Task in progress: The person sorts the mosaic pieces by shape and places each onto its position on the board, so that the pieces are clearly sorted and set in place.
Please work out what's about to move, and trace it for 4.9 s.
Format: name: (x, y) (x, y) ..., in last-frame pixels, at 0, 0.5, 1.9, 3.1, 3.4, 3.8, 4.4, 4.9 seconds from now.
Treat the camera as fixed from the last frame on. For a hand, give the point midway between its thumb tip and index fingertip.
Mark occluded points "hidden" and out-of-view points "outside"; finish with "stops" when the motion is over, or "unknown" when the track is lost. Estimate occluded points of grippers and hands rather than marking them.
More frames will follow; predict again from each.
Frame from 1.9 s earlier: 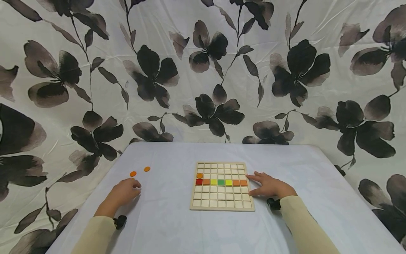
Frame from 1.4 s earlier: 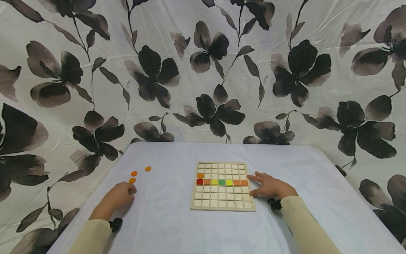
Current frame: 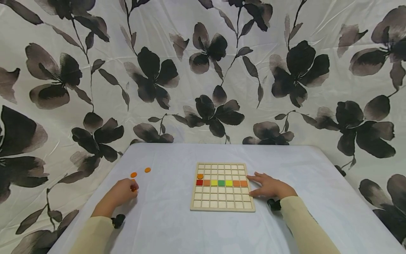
orange round mosaic piece: hidden (145, 184) (179, 179) (196, 178) (198, 176) (202, 176) (205, 176) (207, 177)
left hand: (132, 192) (145, 185) (175, 179) (191, 178) (194, 177) (198, 175) (202, 175) (203, 175)

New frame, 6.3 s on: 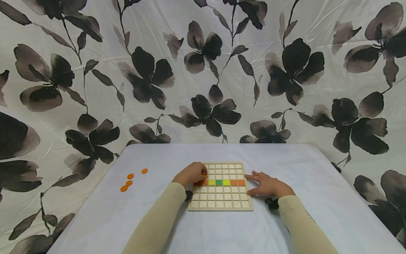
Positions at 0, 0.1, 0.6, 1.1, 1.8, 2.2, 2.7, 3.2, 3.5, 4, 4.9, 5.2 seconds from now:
left hand: (201, 175) (201, 175) (196, 173) (190, 172) (179, 172) (171, 171) (159, 170) (152, 170) (148, 169) (145, 170) (138, 171) (138, 172)

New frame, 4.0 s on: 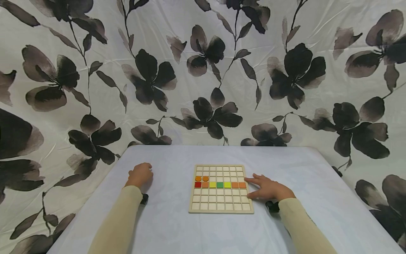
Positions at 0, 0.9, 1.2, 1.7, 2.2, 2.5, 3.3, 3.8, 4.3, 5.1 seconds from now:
orange round mosaic piece: hidden hidden hidden hidden hidden (155, 171) (166, 169) (173, 170) (182, 170) (196, 172)
left hand: (146, 171) (139, 172) (140, 174) (141, 176) (142, 174) (149, 172) (162, 169) (170, 169) (178, 170) (192, 172)

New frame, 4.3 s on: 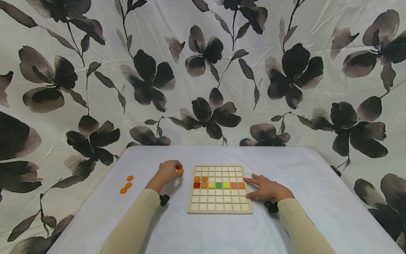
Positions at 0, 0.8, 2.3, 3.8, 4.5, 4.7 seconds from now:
orange round mosaic piece: (181, 171) (194, 172) (209, 178) stops
left hand: (177, 170) (191, 172) (205, 177) (208, 178) (204, 175) (202, 175)

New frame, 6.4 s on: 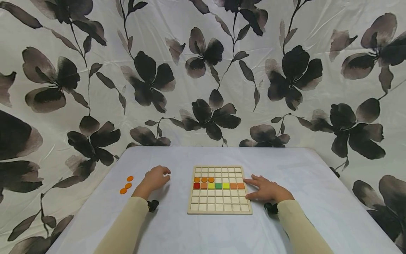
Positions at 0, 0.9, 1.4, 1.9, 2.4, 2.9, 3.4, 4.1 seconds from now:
orange round mosaic piece: (128, 186) hidden hidden hidden hidden hidden hidden (143, 178)
left hand: (165, 175) (143, 181) (134, 184) (130, 184) (126, 185) (125, 184) (128, 185) (137, 180)

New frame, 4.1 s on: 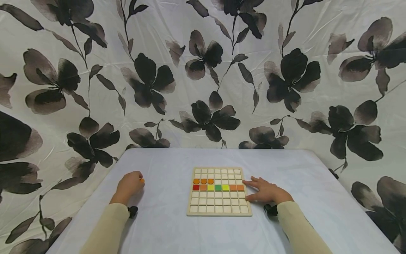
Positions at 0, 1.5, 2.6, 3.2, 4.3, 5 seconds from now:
orange round mosaic piece: (143, 180) (163, 176) (186, 177) (197, 177) (212, 179) (217, 181)
left hand: (136, 181) (160, 176) (182, 176) (193, 177) (208, 178) (212, 179)

